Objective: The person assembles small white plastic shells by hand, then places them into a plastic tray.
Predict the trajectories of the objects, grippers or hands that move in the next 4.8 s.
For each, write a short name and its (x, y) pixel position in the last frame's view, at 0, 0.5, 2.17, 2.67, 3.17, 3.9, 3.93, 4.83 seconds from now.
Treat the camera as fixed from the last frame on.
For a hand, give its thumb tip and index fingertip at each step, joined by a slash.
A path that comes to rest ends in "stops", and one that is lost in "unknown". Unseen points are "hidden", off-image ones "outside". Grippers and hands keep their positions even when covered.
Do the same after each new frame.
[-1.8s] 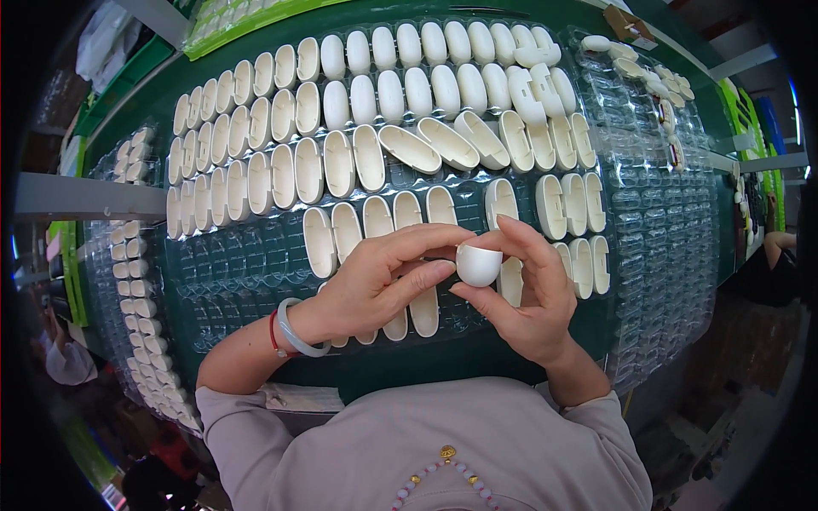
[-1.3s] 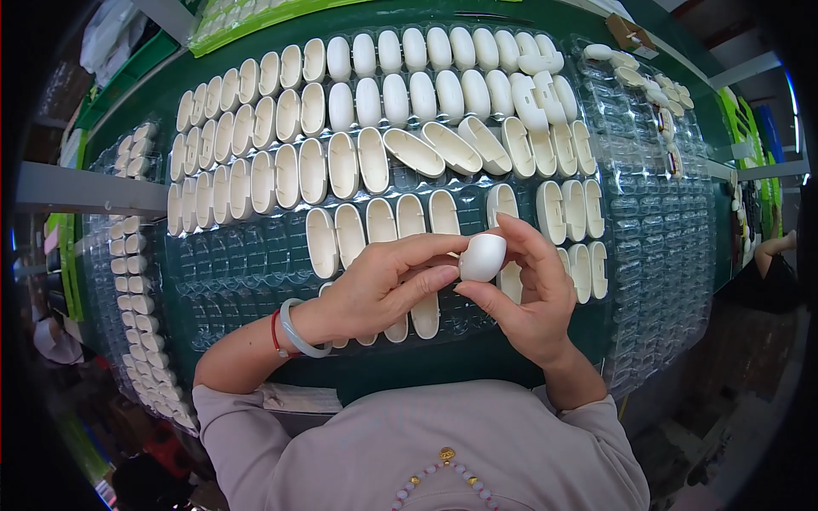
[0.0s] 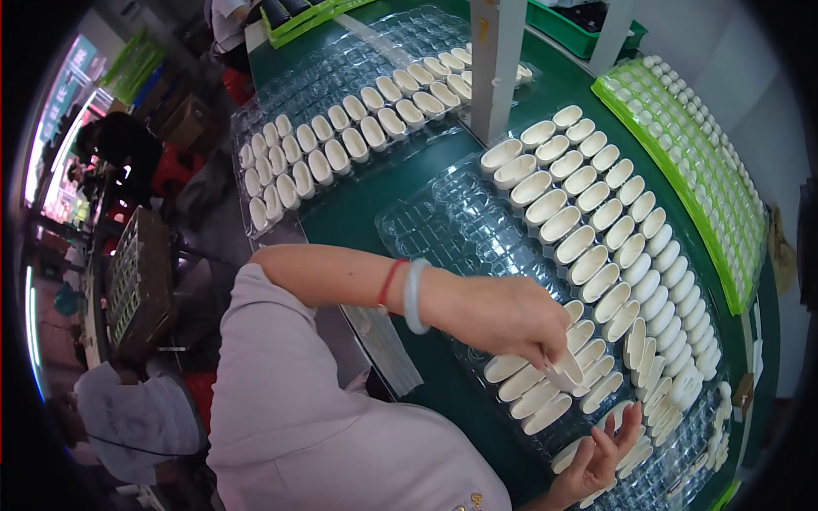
white plastic shell: (564, 368) (296, 117) hidden hidden hidden hidden hidden hidden
white plastic shell: (547, 414) (547, 414) (598, 417) (601, 416) (620, 434) (639, 431) stops
left hand: (537, 369)/(555, 362) (283, 118)/(292, 117) unknown
right hand: (603, 434)/(609, 423) (601, 433)/(607, 422) (579, 427)/(593, 416) (581, 426)/(594, 416) (603, 447)/(621, 428) (606, 430)/(647, 429) (606, 430)/(647, 429) (611, 429)/(653, 427)

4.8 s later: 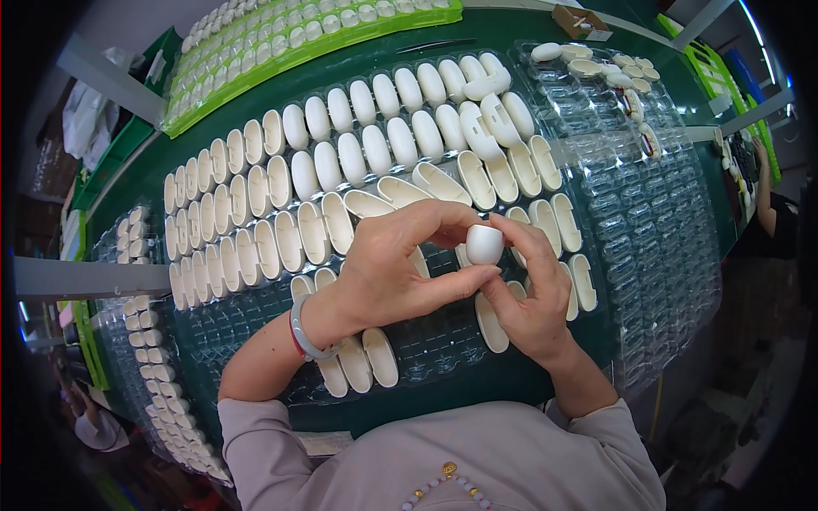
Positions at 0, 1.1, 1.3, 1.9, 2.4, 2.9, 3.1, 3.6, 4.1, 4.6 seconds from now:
white plastic shell: (484, 244) (497, 262) (497, 264) (161, 372) (153, 396) hidden hidden hidden hidden hidden
white plastic shell: (492, 324) (492, 324) (492, 324) (492, 324) (492, 324) (492, 324) (490, 312) (439, 323) (428, 320) (419, 312)
left hand: (486, 270)/(480, 224) (488, 295)/(511, 227) (480, 291)/(506, 236) (164, 383)/(165, 370) (155, 406)/(154, 397) (126, 382)/(121, 373) (197, 349)/(192, 329) (436, 369)/(443, 289) (423, 342)/(430, 298) (420, 336)/(422, 291)
right hand: (477, 274)/(497, 222) (486, 285)/(516, 236) (490, 294)/(514, 235) (501, 253)/(493, 238) (510, 251)/(501, 243) (479, 292)/(498, 272) (481, 328)/(504, 315) (459, 334)/(450, 338) (454, 330)/(440, 316) (450, 324)/(436, 309)

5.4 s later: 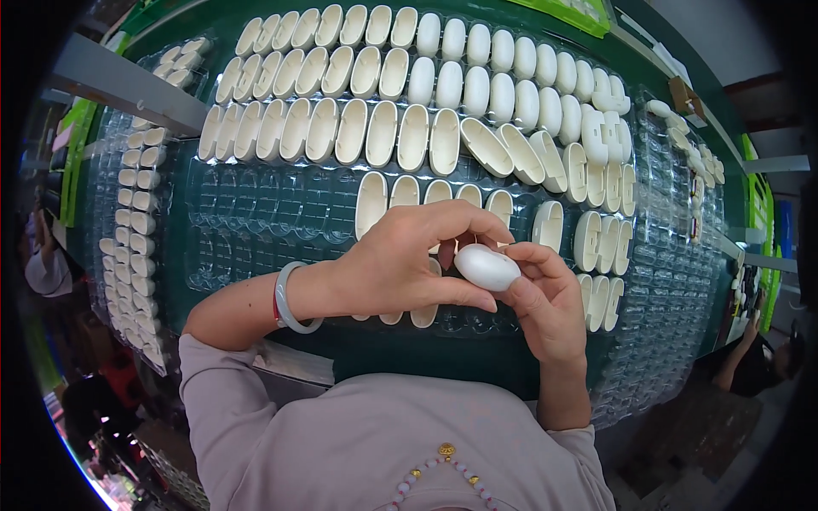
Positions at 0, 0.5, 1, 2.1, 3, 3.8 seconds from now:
white plastic shell: (487, 268) (485, 273) (484, 280) (486, 278) (503, 284) (500, 278)
left hand: (483, 306)/(503, 246) (484, 311)/(502, 261) (483, 310)/(516, 262) (475, 306)/(521, 264) (474, 300)/(500, 259) (473, 299)/(500, 259)
right hand: (512, 285)/(506, 247) (498, 291)/(489, 245) unknown

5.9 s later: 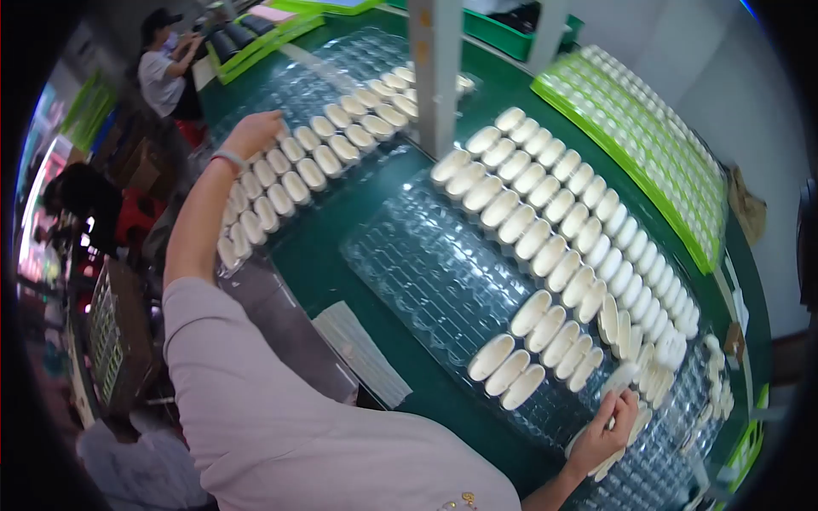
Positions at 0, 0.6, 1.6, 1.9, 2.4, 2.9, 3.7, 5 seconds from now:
white plastic shell: (620, 379) (611, 373) (585, 380) (587, 383) (563, 363) (560, 358) (552, 355) (559, 363)
left hand: (270, 130)/(274, 126) (484, 54)/(504, 33) (560, 381)/(588, 356) (555, 384)/(587, 359) (527, 364)/(556, 346) (524, 365)/(552, 345) (518, 362)/(549, 346) (526, 376)/(560, 354)
right hand: (612, 405)/(611, 405) (595, 393)/(599, 387) (558, 413)/(566, 397) (569, 407)/(576, 394) (559, 377)/(562, 359) (552, 368)/(557, 356) (539, 367)/(545, 351) (539, 381)/(548, 367)

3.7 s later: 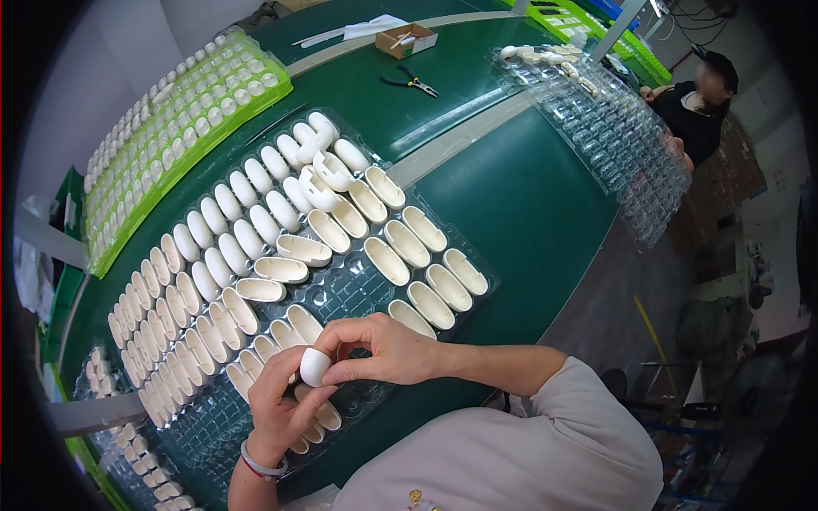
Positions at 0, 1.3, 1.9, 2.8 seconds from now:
white plastic shell: (314, 367) (330, 359) (348, 358) hidden
left hand: (333, 388)/(311, 355) (347, 388)/(321, 344) (347, 378)/(333, 344) (352, 383)/(342, 382)
right hand: (331, 380)/(316, 364) (353, 375)/(338, 360) (363, 366)/(346, 353) (389, 356)/(373, 358)

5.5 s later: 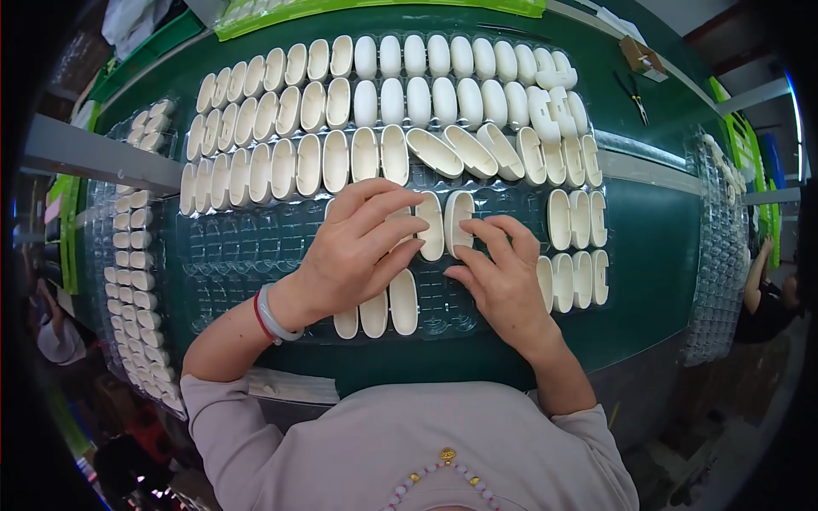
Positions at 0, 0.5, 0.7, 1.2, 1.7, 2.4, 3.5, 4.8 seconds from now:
white plastic shell: (459, 224) (460, 266) (459, 266) (456, 267) (438, 267) (441, 271) (467, 268) (447, 252)
left hand: (409, 248)/(419, 225) (452, 305)/(470, 247) (450, 311)/(464, 252) (445, 296)/(462, 241) (453, 311)/(463, 244) (460, 312)/(469, 258) (444, 301)/(466, 245) (446, 284)/(442, 228)
right hand: (459, 275)/(465, 251) (491, 281)/(476, 269) (480, 287)/(470, 264) (475, 291)/(470, 260) (466, 269)/(435, 254) (463, 276)/(430, 254) (454, 303)/(470, 264) (451, 297)/(461, 237)

